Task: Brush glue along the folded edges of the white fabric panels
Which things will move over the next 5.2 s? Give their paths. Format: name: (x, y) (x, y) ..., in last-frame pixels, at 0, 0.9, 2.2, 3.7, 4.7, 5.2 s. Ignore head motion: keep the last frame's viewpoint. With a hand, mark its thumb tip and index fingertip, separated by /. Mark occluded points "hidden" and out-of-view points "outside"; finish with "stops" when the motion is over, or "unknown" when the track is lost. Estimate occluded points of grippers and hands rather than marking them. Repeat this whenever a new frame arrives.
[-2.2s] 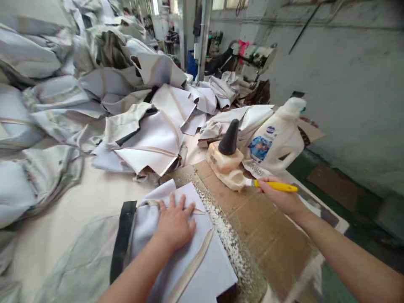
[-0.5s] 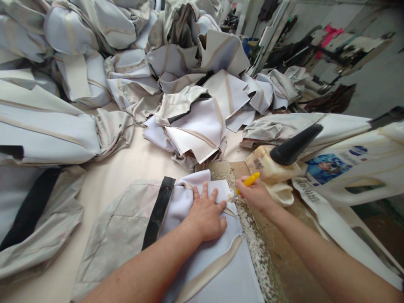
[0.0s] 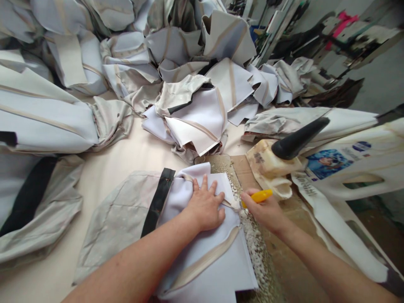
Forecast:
yellow-handled glue brush: (254, 199) (255, 211) (268, 239) outside outside (297, 222)
white fabric panel with grey lining and black band: (174, 231) (172, 234) (174, 229) (174, 231) (173, 244) (186, 230)
left hand: (226, 212)/(225, 195) (226, 213)/(225, 196) (227, 212)/(226, 196) (184, 298)/(202, 274) (196, 170)/(188, 169) (229, 212)/(226, 195)
right hand: (242, 194)/(249, 207) (245, 203)/(249, 215) (256, 229)/(257, 242) outside outside/(360, 291) (287, 213)/(277, 210)

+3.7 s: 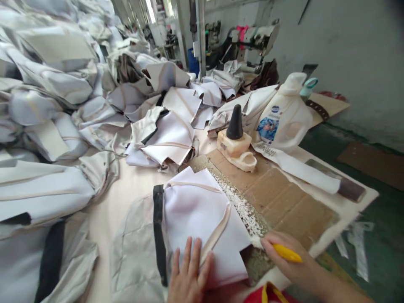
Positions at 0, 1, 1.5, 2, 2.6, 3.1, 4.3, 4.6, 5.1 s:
yellow-handled glue brush: (279, 250) (321, 212) (250, 178) (205, 157) (207, 157) (223, 164) (224, 170) (237, 184) (244, 184)
white fabric panel with grey lining and black band: (180, 231) (177, 236) (188, 225) (188, 220) (190, 222) (186, 227) (187, 230) (185, 228) (184, 228)
left hand: (206, 278)/(211, 252) (173, 176)/(171, 179) (214, 196)/(211, 185) (215, 195)/(212, 183) (215, 195)/(212, 183) (213, 195)/(216, 192) (230, 203)/(221, 197) (229, 203)/(221, 198) (240, 223)/(237, 212)
right hand: (263, 240)/(270, 255) (302, 202)/(297, 201) (241, 175)/(239, 177) (200, 158)/(201, 163) (203, 158)/(204, 163) (216, 169)/(220, 174) (218, 172)/(221, 178) (229, 185)/(234, 192) (234, 184)/(238, 191)

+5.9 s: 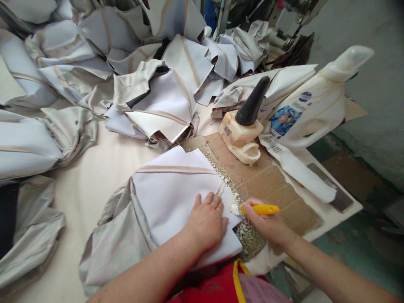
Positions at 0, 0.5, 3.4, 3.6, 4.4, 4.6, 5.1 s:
yellow-handled glue brush: (256, 210) (261, 211) (258, 196) (230, 204) (204, 214) (214, 224) (232, 211)
white fabric panel with grey lining and black band: (163, 215) (164, 212) (150, 112) stops
white fabric panel with grey lining and black band: (22, 231) (22, 231) (115, 202) (140, 225) (146, 221) (152, 220) (173, 212)
left hand: (229, 220)/(225, 207) (229, 220)/(225, 207) (124, 246)/(140, 228) (159, 260)/(164, 250) (149, 170)/(144, 169) (146, 162)/(144, 161) (211, 186)/(211, 173)
right hand: (245, 208)/(249, 218) (249, 203)/(250, 214) (244, 199)/(242, 187) (218, 210)/(219, 194) (197, 229)/(194, 216) (209, 236)/(203, 227) (235, 218)/(223, 209)

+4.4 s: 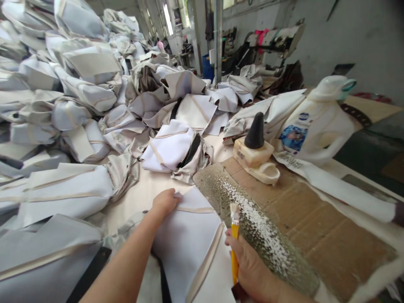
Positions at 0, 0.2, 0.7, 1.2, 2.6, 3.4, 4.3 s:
yellow-handled glue brush: (235, 240) (247, 249) (265, 236) (262, 235) (295, 172) (315, 171) (268, 175)
white fabric panel with grey lining and black band: (180, 252) (188, 250) (210, 242) (206, 233) (201, 220) (200, 222) (203, 237)
left hand: (179, 198)/(175, 198) (178, 191)/(176, 190) (237, 210)/(235, 196) (233, 214)/(230, 202) (225, 214)/(229, 201) (225, 213)/(228, 201) (228, 217)/(227, 202)
right hand: (231, 257)/(226, 242) (245, 263)/(237, 252) (270, 245)/(255, 234) (270, 244)/(254, 236) (287, 173)/(285, 173) (299, 170)/(295, 171) (258, 174)/(259, 181)

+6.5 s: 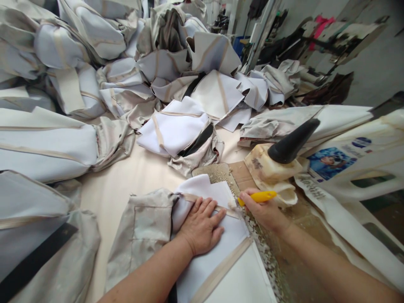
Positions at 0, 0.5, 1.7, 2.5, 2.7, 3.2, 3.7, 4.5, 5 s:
yellow-handled glue brush: (254, 198) (260, 206) (271, 224) (290, 271) outside outside outside outside outside
white fabric panel with grey lining and black band: (187, 252) (187, 252) (186, 252) (186, 250) (185, 252) (185, 249) (188, 254) outside (180, 265)
right hand: (242, 194)/(245, 205) (248, 199)/(250, 210) (258, 218)/(260, 230) (272, 258)/(276, 274) (288, 296)/outside (290, 302)/outside outside outside (354, 287)/(333, 274)

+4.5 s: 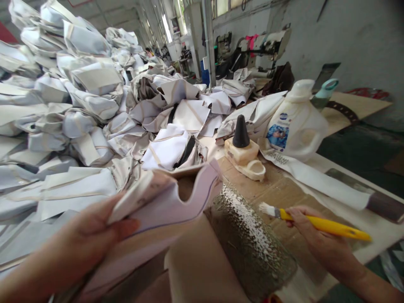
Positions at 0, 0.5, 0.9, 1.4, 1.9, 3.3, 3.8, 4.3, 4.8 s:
yellow-handled glue brush: (312, 222) (298, 213) (245, 178) (205, 164) (203, 165) (224, 183) (219, 181) (234, 194) (253, 218)
white fabric panel with grey lining and black band: (155, 231) (180, 227) (191, 225) (190, 223) (190, 224) (190, 233) (188, 231) stops
right hand: (293, 213)/(290, 214) (279, 204)/(277, 205) (234, 176)/(235, 183) (199, 165)/(201, 170) (200, 166)/(203, 170) (217, 185)/(224, 190) (214, 181)/(219, 188) (226, 194)/(233, 201) (244, 215)/(252, 225)

